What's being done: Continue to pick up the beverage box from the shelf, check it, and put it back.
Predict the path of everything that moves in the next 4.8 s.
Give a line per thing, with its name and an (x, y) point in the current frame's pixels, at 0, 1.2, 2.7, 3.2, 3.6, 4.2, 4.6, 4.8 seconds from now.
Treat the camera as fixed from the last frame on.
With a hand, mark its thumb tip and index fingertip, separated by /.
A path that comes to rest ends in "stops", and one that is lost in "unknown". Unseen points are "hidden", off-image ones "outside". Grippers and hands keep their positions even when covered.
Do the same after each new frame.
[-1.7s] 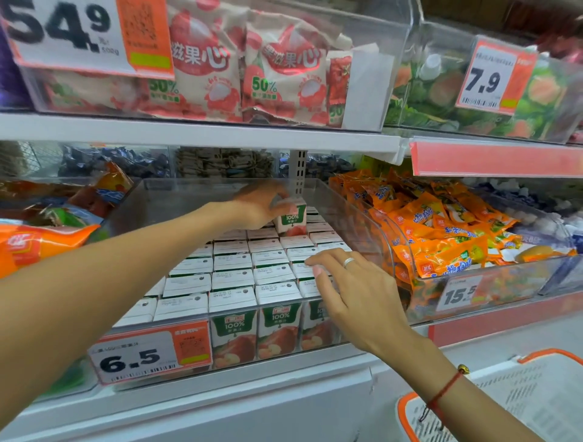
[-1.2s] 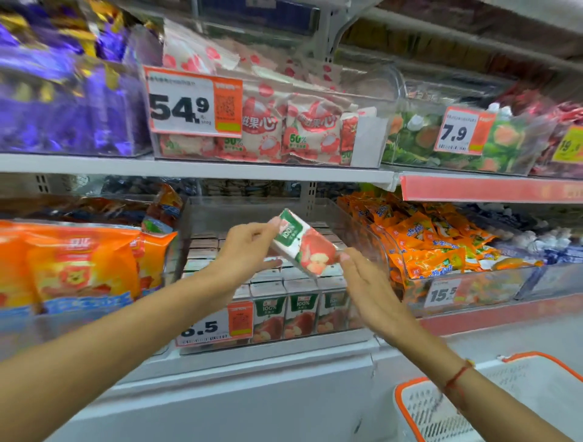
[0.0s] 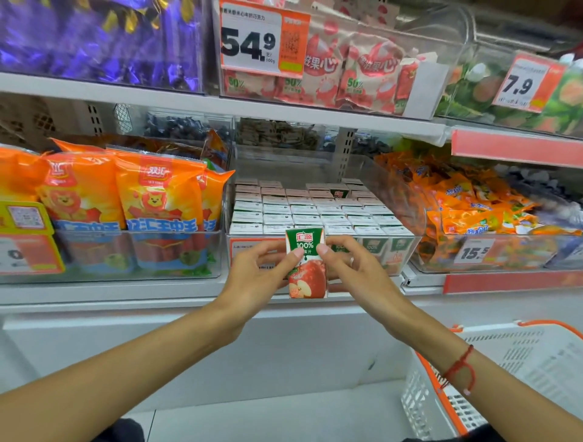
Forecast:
green and white apple juice box: (306, 262) (313, 255) (294, 250) (310, 237) (321, 245) (301, 238) (314, 255) (315, 251)
left hand: (300, 246)/(295, 239) (302, 238)/(310, 225) (299, 237)/(295, 239) (309, 256)/(302, 221) (301, 262)/(314, 223) (287, 226)/(281, 214) (294, 243)/(295, 273) (301, 243)/(299, 257)
right hand: (316, 248)/(314, 239) (308, 277)/(305, 257) (304, 277)/(299, 255) (313, 261)/(322, 244) (346, 237)/(326, 236) (324, 258)/(312, 222) (336, 228)/(324, 264) (334, 228)/(315, 246)

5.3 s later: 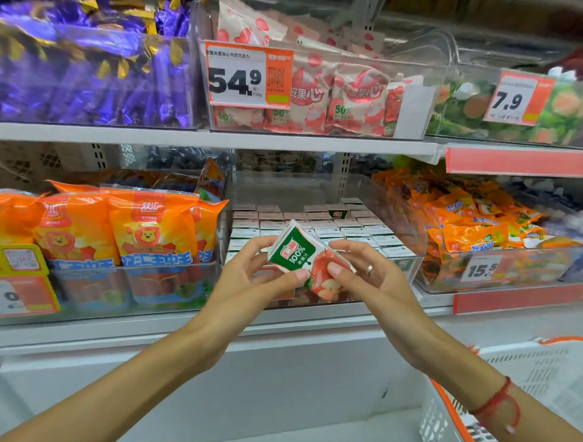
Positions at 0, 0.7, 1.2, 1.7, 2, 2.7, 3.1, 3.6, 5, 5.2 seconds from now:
green and white apple juice box: (309, 262) (329, 189) (346, 203) (343, 216) (343, 215) (343, 215) hidden hidden hidden hidden
green and white apple juice box: hidden hidden hidden hidden (337, 208) (337, 201) (343, 181) (338, 300) (296, 277) (298, 278)
left hand: (308, 273)/(293, 239) (326, 191)/(312, 178) (348, 208)/(346, 189) (343, 214)/(343, 210) (341, 206)/(343, 205) (340, 197)/(339, 192) (326, 162)/(331, 175) (318, 257)/(332, 274) (297, 256)/(292, 254) (299, 256)/(294, 253)
right hand: (332, 268)/(325, 247) (354, 244)/(348, 231) (352, 254)/(350, 238) (358, 237)/(349, 238) (361, 238)/(352, 238) (363, 237)/(353, 238) (363, 240)/(354, 236) (329, 273)/(318, 278) (311, 297)/(310, 274) (310, 299)/(310, 273)

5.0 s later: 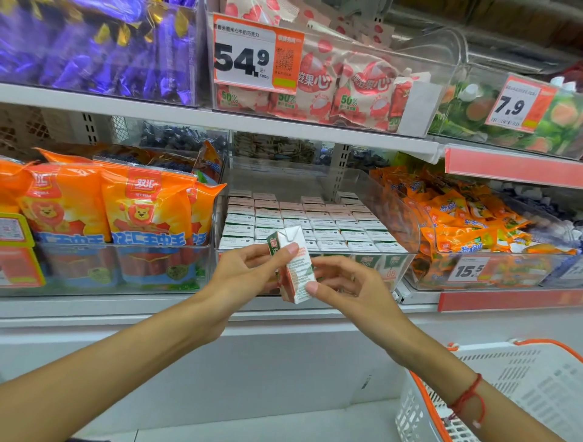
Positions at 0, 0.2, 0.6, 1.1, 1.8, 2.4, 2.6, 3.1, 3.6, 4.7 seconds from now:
green and white apple juice box: (291, 265) (293, 267) (300, 263) (304, 257) (302, 252) (313, 261) (316, 272) (317, 246) (309, 256) (325, 258)
left hand: (294, 244)/(288, 242) (296, 244)/(290, 241) (298, 245)/(303, 235) (297, 240)/(294, 233) (316, 260)/(295, 221) (328, 288)/(317, 236) (324, 276)/(320, 236) (325, 266)/(321, 229) (294, 239)/(292, 244) (316, 270)/(318, 237)
right hand: (305, 285)/(305, 263) (304, 288)/(305, 263) (308, 286)/(302, 264) (319, 268)/(304, 260) (310, 277)/(311, 246) (331, 274)/(321, 234) (323, 303)/(323, 239) (319, 272)/(333, 234) (335, 257)/(324, 237) (332, 280)/(338, 246)

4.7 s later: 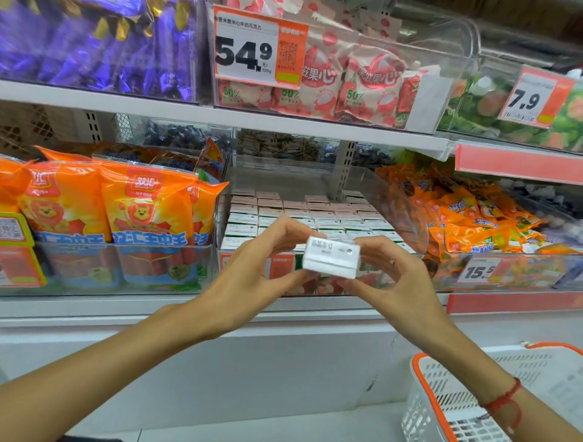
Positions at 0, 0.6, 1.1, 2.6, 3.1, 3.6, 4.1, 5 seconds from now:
green and white apple juice box: (330, 259) (320, 249) (323, 178) (336, 202) hidden hidden hidden hidden
green and white peach juice box with orange label: (403, 262) (403, 262) (403, 262) (403, 262) (403, 262) (403, 262) (407, 257) (332, 285)
left hand: (320, 271)/(322, 237) (315, 264)/(331, 216) (320, 177)/(306, 169) (341, 200)/(336, 196) (383, 213)/(384, 210) (404, 254)/(398, 244) (407, 249)/(391, 242) (318, 245)/(305, 233)
right hand: (337, 281)/(344, 246) (339, 264)/(341, 226) (359, 239)/(352, 234) (363, 243)/(350, 233) (412, 241)/(402, 228) (432, 247)/(432, 240) (425, 255)/(436, 236) (331, 265)/(319, 265)

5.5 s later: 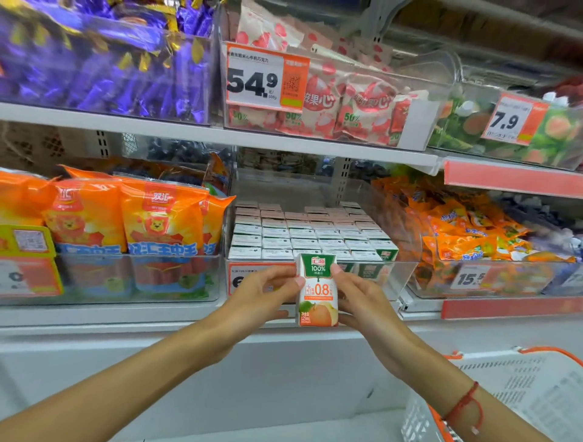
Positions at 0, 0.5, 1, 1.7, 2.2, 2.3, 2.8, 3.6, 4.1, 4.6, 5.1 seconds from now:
green and white peach juice box with orange label: (317, 290) (307, 275) (301, 285) (311, 277) (300, 272) (302, 269) (335, 282) (308, 276) (316, 281) (311, 266) (296, 258)
left hand: (303, 276)/(305, 266) (295, 265)/(301, 263) (313, 271)/(289, 267) (301, 259)/(296, 258) (287, 254)/(296, 263) (291, 254)/(299, 256) (320, 297)/(330, 260) (296, 255)/(293, 254) (304, 266)/(298, 267) (305, 251)/(294, 228) (299, 251)/(303, 257)
right hand: (331, 264)/(311, 274) (314, 296)/(307, 275) (294, 313)/(307, 280) (304, 291)/(320, 278) (324, 271)/(314, 270) (323, 280)/(315, 269) (331, 300)/(341, 270) (327, 278)/(314, 262) (336, 271)/(317, 272) (304, 288)/(320, 252) (296, 291)/(300, 268)

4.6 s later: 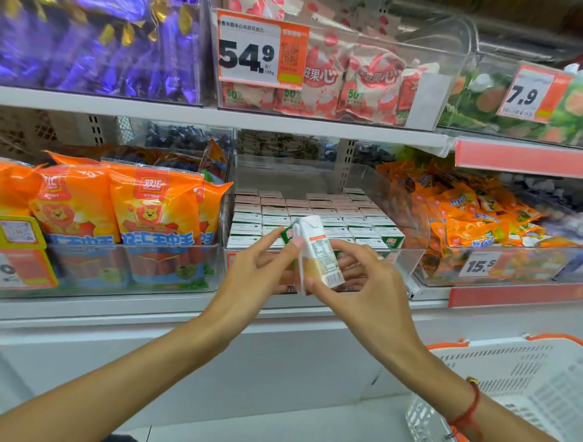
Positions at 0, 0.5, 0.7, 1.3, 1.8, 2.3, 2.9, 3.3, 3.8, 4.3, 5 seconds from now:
green and white peach juice box with orange label: (312, 254) (297, 247) (309, 249) (316, 259) (333, 254) (395, 210) (398, 247) (399, 247) (396, 264) stops
left hand: (306, 239)/(294, 215) (300, 239)/(304, 245) (305, 245)/(302, 246) (310, 273)/(319, 228) (327, 265)/(321, 220) (391, 208)/(384, 190) (408, 236)/(402, 228) (409, 229)/(408, 216) (411, 239)/(405, 238) (398, 244)/(401, 245) (353, 233)/(350, 229)
right hand: (306, 278)/(322, 240) (297, 281)/(301, 256) (301, 288)/(325, 250) (320, 281)/(328, 244) (343, 249)/(333, 225) (433, 225)/(434, 211) (430, 241)/(440, 231) (431, 241)/(442, 229) (431, 241)/(441, 229) (437, 230)/(441, 208) (382, 240)/(377, 227)

